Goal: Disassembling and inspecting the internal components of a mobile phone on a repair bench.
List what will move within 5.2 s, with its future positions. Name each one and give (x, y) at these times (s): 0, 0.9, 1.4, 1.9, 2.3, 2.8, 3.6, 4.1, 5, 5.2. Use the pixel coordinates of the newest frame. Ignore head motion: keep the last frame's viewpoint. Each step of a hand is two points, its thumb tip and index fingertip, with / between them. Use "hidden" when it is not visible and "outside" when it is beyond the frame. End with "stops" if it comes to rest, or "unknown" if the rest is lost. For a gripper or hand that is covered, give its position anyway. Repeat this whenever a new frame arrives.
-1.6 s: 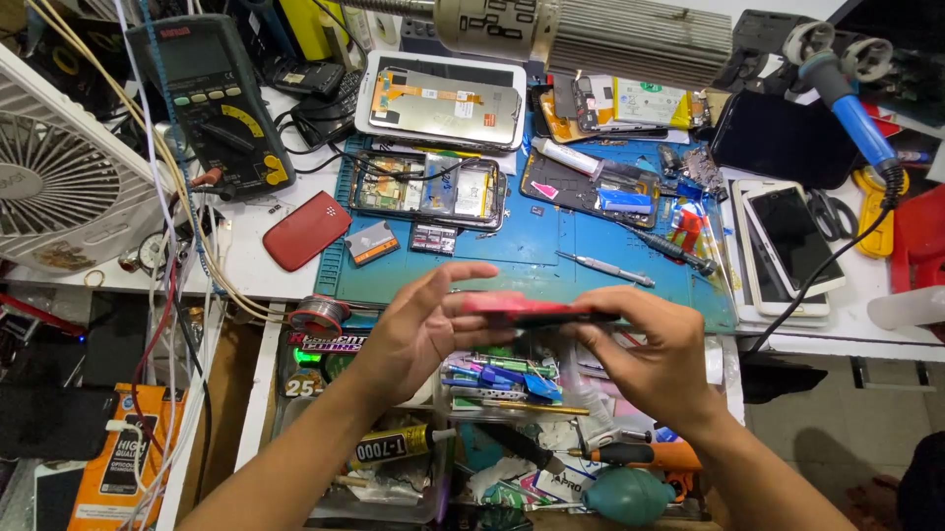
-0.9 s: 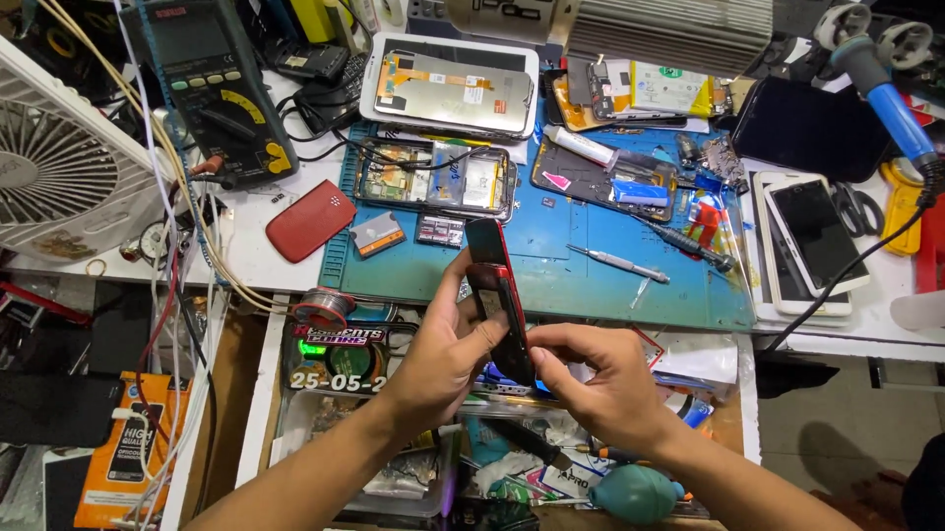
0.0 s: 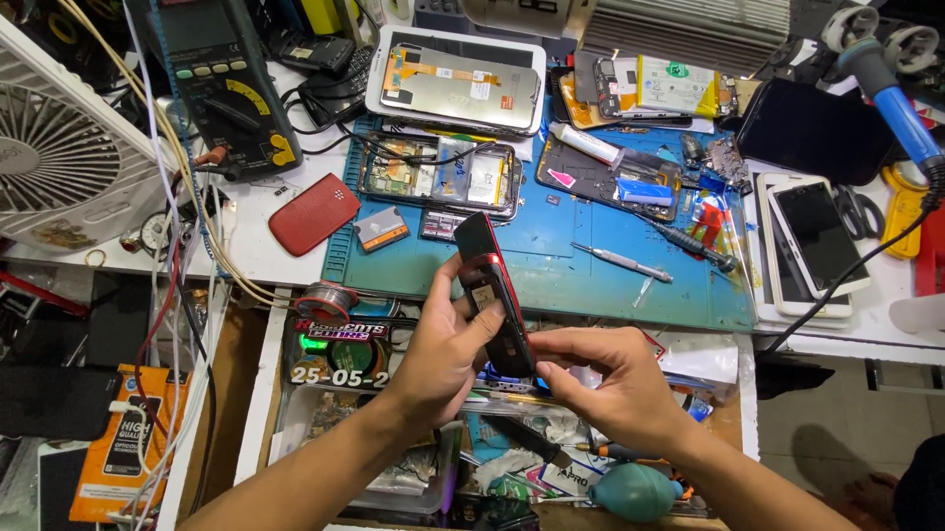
red and black slider phone: (495, 298) (510, 314) (524, 327) (530, 332) (500, 308) (485, 297) (473, 294) (497, 281) (514, 340) (516, 353)
left hand: (502, 304)/(481, 252) (528, 330)/(504, 258) (545, 340)/(522, 267) (555, 346)/(535, 272) (523, 324)/(486, 263) (504, 314)/(467, 263) (483, 302)/(460, 263) (473, 296)/(480, 251) (512, 374)/(520, 318) (513, 383)/(527, 327)
right hand: (539, 367)/(520, 342) (548, 356)/(539, 368) (556, 351)/(543, 319) (557, 346)/(549, 341) (540, 345)/(535, 315) (522, 352)/(528, 319) (504, 368)/(513, 347) (527, 354)/(519, 372) (499, 381)/(497, 406) (500, 375)/(494, 395)

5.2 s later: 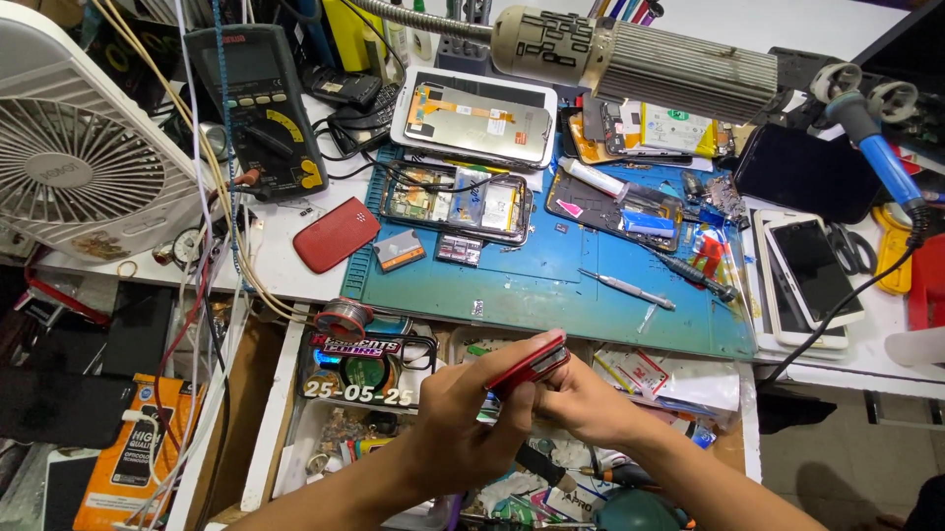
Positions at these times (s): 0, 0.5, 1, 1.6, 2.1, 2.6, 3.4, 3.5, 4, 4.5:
red and black slider phone: (529, 366) (525, 377) (500, 304) (449, 265) (450, 266) (458, 270) (466, 273) (466, 273) (471, 276) (473, 278)
silver metal pry tool: (629, 289) (629, 289) (629, 289) (629, 289) (619, 255) (602, 254) (562, 317) (562, 319) (573, 309) (576, 306)
left hand: (528, 390)/(543, 337) (538, 390)/(546, 340) (510, 322)/(515, 266) (470, 297)/(445, 221) (452, 272)/(473, 240) (453, 279)/(467, 242) (458, 289)/(471, 243) (462, 292)/(474, 241) (478, 298)/(477, 247) (503, 317)/(483, 242)
right hand: (511, 389)/(504, 409) (516, 392)/(500, 406) (531, 375)/(536, 416) (616, 291)/(621, 269) (591, 255)/(593, 239) (587, 259)/(584, 255) (539, 316)/(535, 311) (540, 316)/(533, 312) (538, 321)/(539, 315) (539, 321)/(543, 319)

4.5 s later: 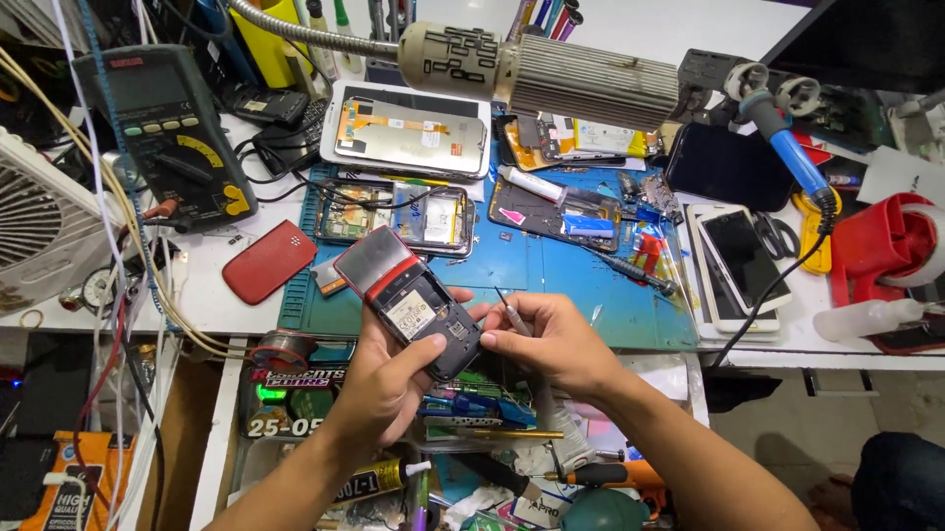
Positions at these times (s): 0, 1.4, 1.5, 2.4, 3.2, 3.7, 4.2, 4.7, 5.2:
red and black slider phone: (409, 302) (401, 280) (401, 280) (402, 282) (414, 281) (417, 285) (414, 284) (421, 294) (434, 320)
silver metal pry tool: (517, 320) (499, 355) (500, 355) (502, 352) (512, 355) (516, 352) (510, 350) (514, 351) (512, 365)
left hand: (443, 340)/(418, 263) (436, 323)/(402, 252) (436, 324)/(404, 254) (434, 324)/(405, 260) (453, 328)/(432, 271) (455, 329)/(436, 274) (455, 328)/(434, 270) (456, 340)/(442, 290) (460, 357)/(458, 304)
right hand: (482, 338)/(487, 336) (499, 353)/(496, 334) (501, 354)/(498, 335) (501, 345)/(487, 336) (509, 360)/(506, 342) (509, 357)/(508, 344) (508, 357)/(505, 342) (517, 349)/(501, 339) (510, 331)/(535, 373)

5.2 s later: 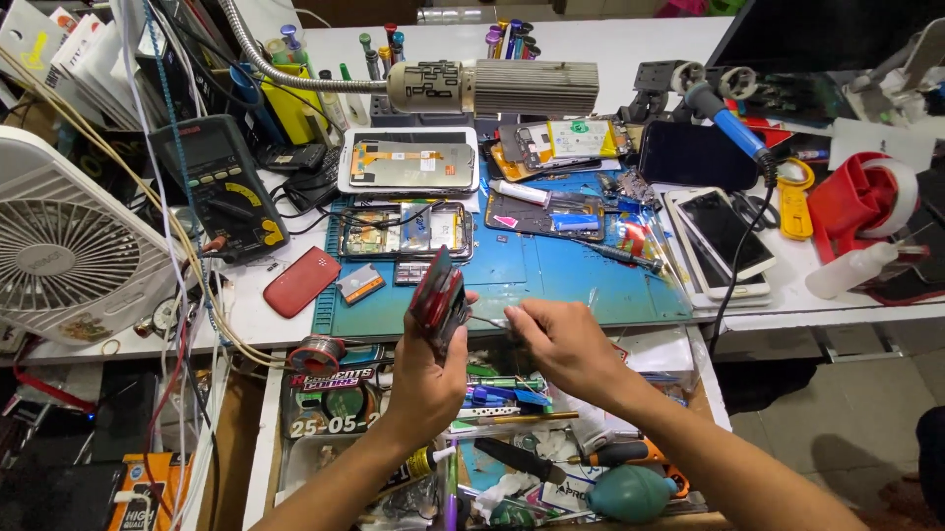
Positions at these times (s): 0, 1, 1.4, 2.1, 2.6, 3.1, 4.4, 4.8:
red and black slider phone: (440, 302) (450, 307) (451, 312) (457, 321) (470, 323) (465, 309) (416, 279) (443, 291)
silver metal pry tool: (509, 330) (507, 330) (515, 337) (507, 329) (506, 339) (505, 345) (521, 240) (527, 331)
left hand: (466, 333)/(458, 286) (476, 339)/(470, 294) (478, 343)/(464, 293) (478, 346)/(450, 294) (476, 354)/(464, 306) (474, 350)/(460, 303) (413, 299)/(414, 256) (465, 323)/(456, 273)
right hand: (509, 310)/(536, 345) (511, 339)/(524, 344) (510, 344)/(515, 338) (505, 340)/(510, 326) (506, 343)/(521, 360) (501, 342)/(504, 379) (533, 252)/(532, 240) (492, 339)/(493, 345)

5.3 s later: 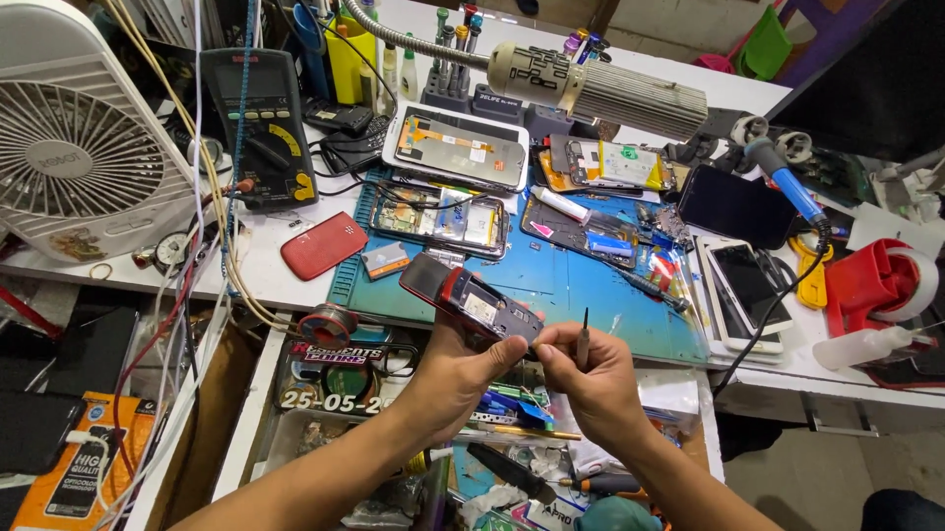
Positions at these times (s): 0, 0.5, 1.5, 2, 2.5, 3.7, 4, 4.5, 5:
red and black slider phone: (472, 304) (472, 306) (477, 308) (482, 308) (481, 309) (481, 308) (480, 305) (481, 304) (458, 281)
silver metal pry tool: (583, 344) (589, 349) (594, 351) (596, 353) (580, 365) (579, 376) (580, 375) (584, 368) (598, 317)
left hand: (521, 340)/(510, 297) (526, 345)/(510, 298) (533, 347)/(515, 305) (528, 342)/(497, 287) (515, 335)/(497, 297) (515, 335)/(483, 280) (518, 337)/(486, 281) (518, 335)/(489, 270) (509, 321)/(492, 263)
right hand: (541, 352)/(532, 349) (547, 349)/(539, 348) (545, 356)/(536, 362) (547, 358)/(539, 353) (541, 367)/(540, 343) (543, 369)/(543, 343) (543, 366)/(542, 342) (541, 364)/(546, 339) (591, 333)/(571, 322)

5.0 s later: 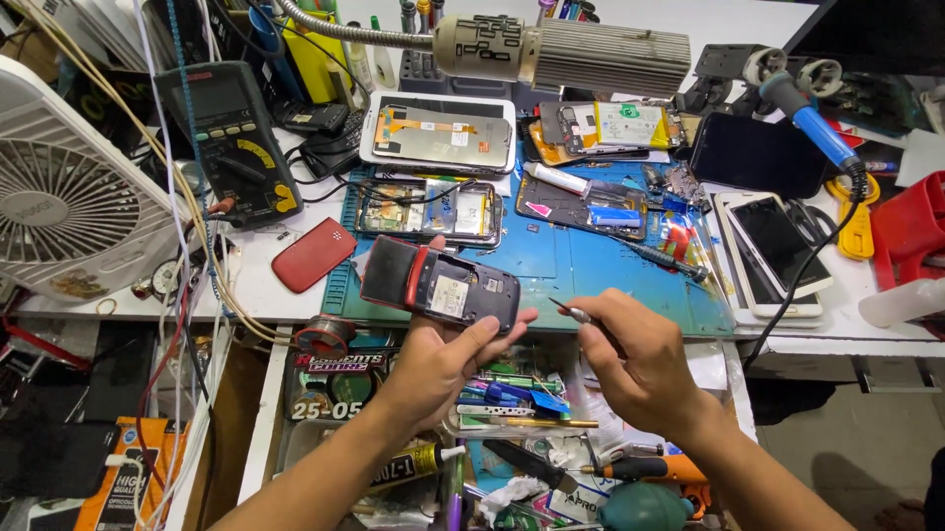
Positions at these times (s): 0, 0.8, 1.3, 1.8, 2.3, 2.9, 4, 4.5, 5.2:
red and black slider phone: (440, 285) (429, 278) (426, 276) (426, 275) (425, 276) (415, 269) (422, 273) stops
silver metal pry tool: (582, 317) (618, 254) stops
dark precision screwdriver: (663, 260) (639, 250) (647, 242) (549, 325) (561, 320) (601, 386) (708, 271) (711, 265) (715, 256)
left hand: (496, 323)/(477, 261) (478, 311)/(435, 237) (474, 309)/(457, 246) (471, 307)/(453, 246) (474, 305)/(476, 266) (466, 301)/(443, 236) (472, 304)/(451, 239) (476, 307)/(456, 242) (480, 308)/(480, 265)
right hand: (585, 329)/(564, 317) (609, 270)/(609, 250) (647, 258)/(649, 240) (547, 340)/(545, 320) (560, 336)/(552, 315) (563, 402)/(566, 408) (700, 277)/(698, 259) (721, 277)/(691, 255) (714, 266)/(720, 259)

